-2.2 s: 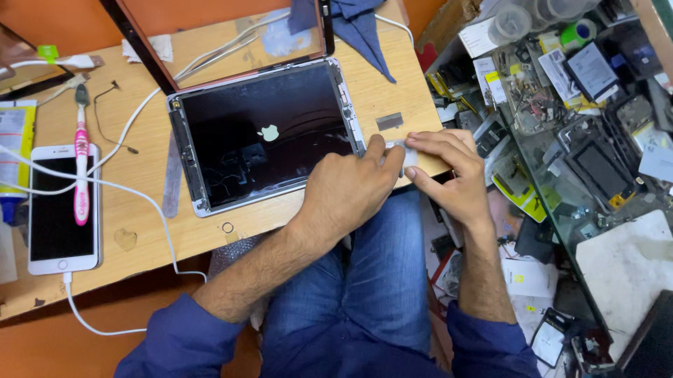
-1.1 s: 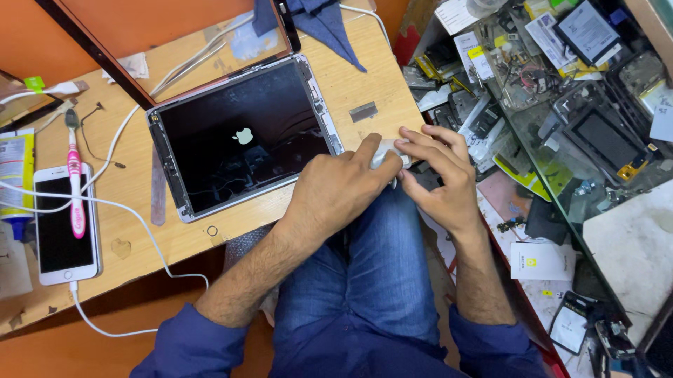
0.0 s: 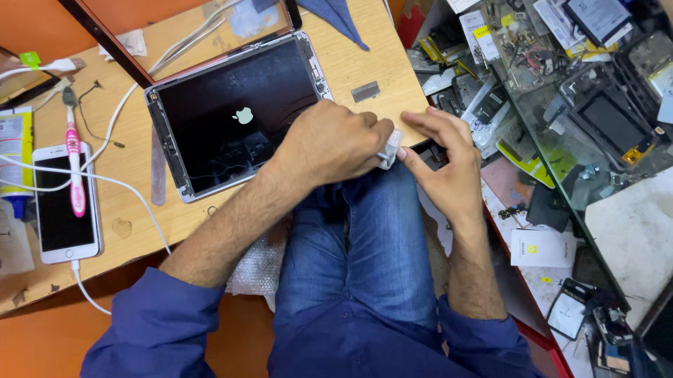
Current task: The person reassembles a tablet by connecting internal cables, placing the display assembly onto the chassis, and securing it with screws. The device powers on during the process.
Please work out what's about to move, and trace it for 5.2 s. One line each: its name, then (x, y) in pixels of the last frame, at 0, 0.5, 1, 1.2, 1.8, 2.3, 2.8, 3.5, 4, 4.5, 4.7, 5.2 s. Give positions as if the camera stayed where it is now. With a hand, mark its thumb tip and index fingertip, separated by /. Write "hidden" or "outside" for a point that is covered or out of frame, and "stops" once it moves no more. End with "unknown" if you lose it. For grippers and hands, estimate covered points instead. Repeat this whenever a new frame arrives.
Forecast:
small clear plastic screw box: (391, 147) (400, 130) (398, 132) (398, 133) (391, 131) (381, 113) (373, 115) (380, 111) (380, 113) (377, 109) (376, 109) (371, 96)
silver precision screwdriver: (382, 156) (398, 173) (390, 168) (388, 165) (382, 125) (380, 69) (443, 201) (439, 198) (478, 107) (442, 81) (436, 81) (468, 84)
left hand: (387, 151)/(375, 128) (387, 155)/(387, 124) (379, 169)/(385, 121) (376, 166)/(385, 119) (384, 129)/(369, 112) (380, 78)/(384, 35) (439, 203)/(470, 147) (371, 125)/(378, 96) (382, 141)/(370, 93) (377, 137)/(362, 97) (376, 137)/(363, 98) (359, 110)/(358, 92)
right hand: (398, 154)/(408, 119) (398, 156)/(404, 124) (394, 156)/(406, 125) (393, 154)/(405, 125) (393, 156)/(412, 123) (395, 133)/(406, 108) (470, 186)/(465, 197) (433, 204)/(462, 178) (452, 112)/(548, 88) (412, 83)/(508, 57) (406, 80)/(500, 53) (440, 91)/(526, 67)

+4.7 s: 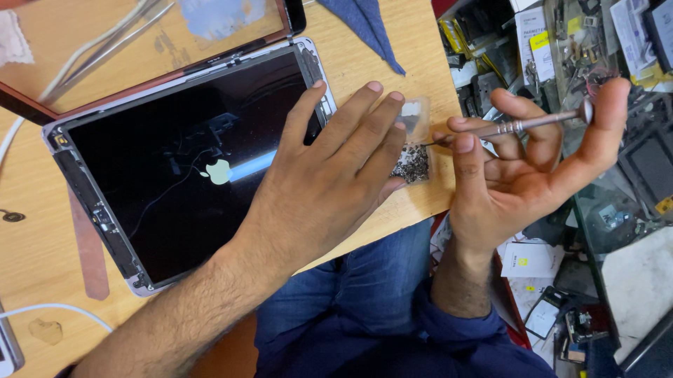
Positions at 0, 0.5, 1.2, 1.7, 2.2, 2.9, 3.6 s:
silver precision screwdriver: (509, 127) (548, 133) (522, 140) (518, 141) (519, 139) (530, 146) (533, 150)
left hand: (404, 193)/(393, 132) (392, 169)/(395, 143) (412, 228)/(407, 167) (416, 231)/(397, 166) (410, 213)/(400, 166) (423, 182)/(405, 163) (415, 182)/(409, 163)
right hand: (468, 122)/(621, 105) (505, 132)/(648, 134) (486, 145)/(626, 128) (481, 146)/(618, 122) (482, 143)/(620, 121) (487, 152)/(614, 144) (488, 156)/(620, 147)

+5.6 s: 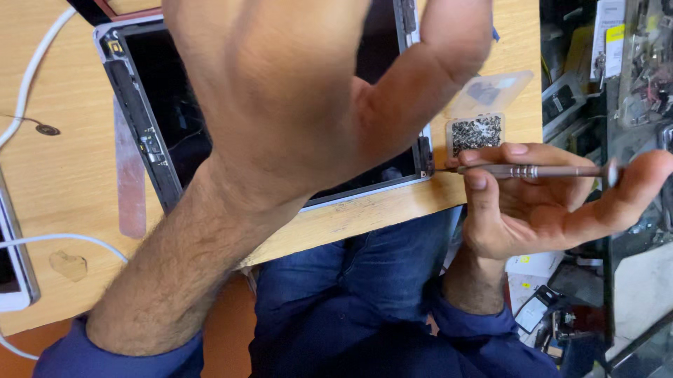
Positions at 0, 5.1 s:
silver precision screwdriver: (524, 171) (510, 173)
right hand: (481, 169)/(644, 189) (483, 176)/(563, 163)

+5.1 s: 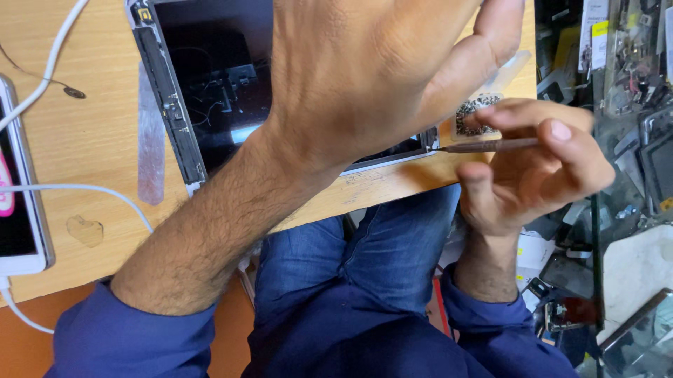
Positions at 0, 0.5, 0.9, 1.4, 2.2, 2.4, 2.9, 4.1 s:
silver precision screwdriver: (505, 145) (587, 140) (607, 74) (618, 83) (632, 151) (605, 159) (565, 150) (601, 136)
right hand: (480, 152)/(551, 130) (555, 133)/outside (542, 87)/(609, 54) (552, 92)/(650, 56) (603, 136)/outside (573, 140)/outside (513, 139)/(656, 178) (574, 123)/(672, 162)

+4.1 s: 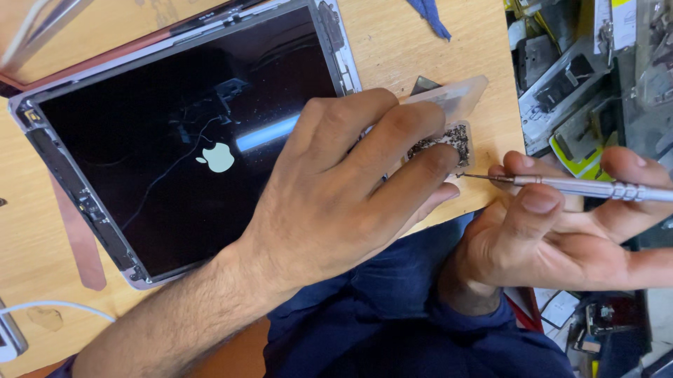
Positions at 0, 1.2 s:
left hand: (452, 203)/(438, 157) (436, 186)/(438, 168)
right hand: (552, 181)/outside (539, 185)/outside

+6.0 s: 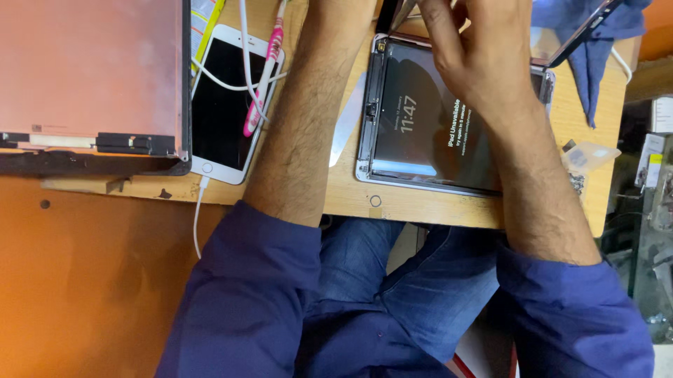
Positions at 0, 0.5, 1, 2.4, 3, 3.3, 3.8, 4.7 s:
small clear plastic screw box: (579, 173) (579, 173) (579, 173) (544, 206) (559, 197) (560, 196) (570, 191) (570, 191)
silver precision screwdriver: hidden outside (661, 209) (595, 253) (596, 244) (587, 245) (575, 243) (574, 236)
right hand: outside outside outside (578, 241)/(635, 255) (585, 233)/(593, 233) (564, 231)/(583, 227) (545, 232)/(629, 244) (545, 224)/(623, 243)

